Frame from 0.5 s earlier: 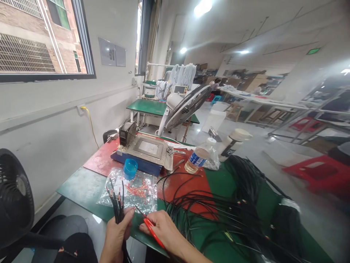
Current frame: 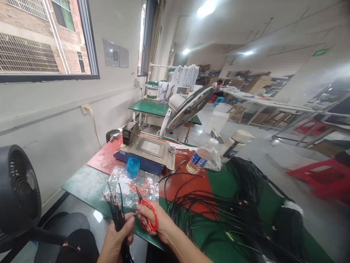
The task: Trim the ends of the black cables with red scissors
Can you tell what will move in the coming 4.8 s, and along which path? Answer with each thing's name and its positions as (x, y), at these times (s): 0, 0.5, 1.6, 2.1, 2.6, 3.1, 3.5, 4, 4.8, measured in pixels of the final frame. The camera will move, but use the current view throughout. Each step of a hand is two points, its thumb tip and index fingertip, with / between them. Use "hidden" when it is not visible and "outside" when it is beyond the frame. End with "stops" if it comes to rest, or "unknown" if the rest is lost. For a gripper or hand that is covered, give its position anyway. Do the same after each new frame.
red scissors: (147, 213) (146, 217) (167, 221) (173, 222) (172, 223) (177, 227) (183, 232) (190, 239) (157, 224)
bundle of black cables: (118, 218) (120, 221) (116, 233) (119, 229) (106, 239) (109, 241) (114, 240) (114, 244) (123, 242)
left hand: (134, 216)/(135, 214) (135, 216)/(135, 228) (126, 222)/(127, 228) (129, 219)/(129, 225) (118, 228)/(117, 231) (121, 231)/(121, 232) (126, 231)/(125, 233) (127, 232)/(125, 234) (137, 231)/(139, 239)
right hand: (137, 203)/(140, 219) (137, 204)/(139, 221) (157, 214)/(160, 228) (162, 214)/(165, 228) (163, 215)/(165, 230) (168, 219)/(170, 234) (174, 223)/(175, 238) (180, 228)/(180, 244) (147, 220)/(144, 224)

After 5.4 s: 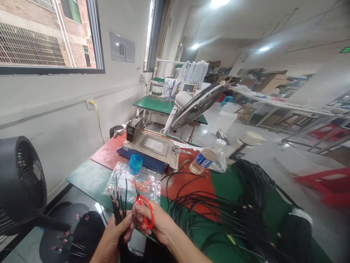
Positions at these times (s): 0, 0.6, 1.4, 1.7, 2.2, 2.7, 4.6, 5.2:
red scissors: (144, 210) (136, 208) (148, 208) (146, 209) (145, 207) (146, 209) (130, 228) (147, 207)
bundle of black cables: (120, 217) (115, 215) (123, 212) (122, 213) (121, 212) (121, 213) hidden (109, 215)
left hand: (132, 212)/(132, 227) (126, 210)/(127, 226) (136, 209)/(137, 218) (135, 208)/(136, 220) (135, 208)/(137, 209) (135, 208)/(137, 213) unknown
right hand: (135, 204)/(135, 211) (128, 204)/(129, 208) (141, 202)/(137, 206) (140, 203)/(135, 206) (136, 204)/(135, 206) (135, 208)/(136, 205) (130, 228)/(124, 223) (139, 200)/(137, 202)

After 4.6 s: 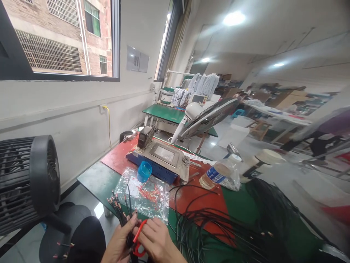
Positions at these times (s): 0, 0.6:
red scissors: (139, 237) (158, 218)
right hand: (140, 237)/(133, 231) (150, 208)/(147, 210)

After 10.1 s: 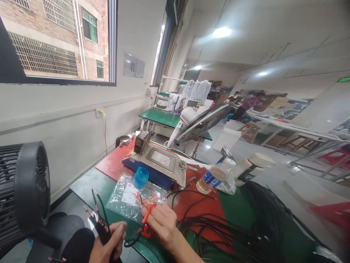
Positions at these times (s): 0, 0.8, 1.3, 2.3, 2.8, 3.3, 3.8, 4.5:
red scissors: (147, 218) (140, 256) (139, 251) (152, 253) (150, 255) stops
bundle of black cables: (104, 233) (114, 230) stops
single black cable: (133, 241) (131, 241) outside (131, 247) stops
left hand: (123, 224)/(126, 235) (134, 228)/(132, 232) (133, 226)/(131, 231) (131, 225)/(132, 226) stops
right hand: (146, 217)/(141, 211) (140, 253)/(133, 247) (137, 250)/(133, 241) (143, 234)/(136, 260) (140, 239)/outside (141, 238)/outside (142, 236)/outside (144, 234)/outside

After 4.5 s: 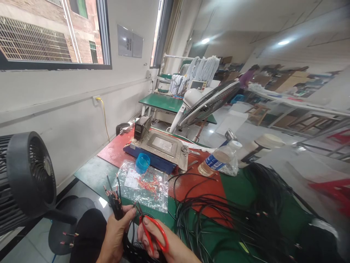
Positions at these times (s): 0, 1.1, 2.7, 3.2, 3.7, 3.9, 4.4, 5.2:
red scissors: (151, 232) (150, 234) (280, 241) (219, 220) (158, 212) (159, 219) (160, 220) (157, 219)
bundle of black cables: (118, 210) (118, 210) (114, 212) (123, 220) (118, 218) (119, 212) (124, 211) (122, 207)
single black cable: (133, 227) (133, 229) (216, 200) hidden hidden hidden hidden hidden
single black cable: hidden hidden hidden (133, 198) (145, 216) (145, 208) (143, 213) (142, 205)
left hand: (135, 207)/(134, 208) (135, 207)/(134, 209) (121, 203)/(125, 208) (136, 214)/(137, 217) (133, 211)/(134, 215) (135, 205)/(135, 204) (140, 204)/(142, 212) (139, 202)/(139, 203)
right hand: (145, 215)/(137, 240) (147, 212)/(138, 237) (257, 213)/(250, 217) (200, 205)/(200, 211) (145, 207)/(147, 211) (144, 215)/(147, 218) (146, 214)/(145, 217) (145, 214)/(152, 219)

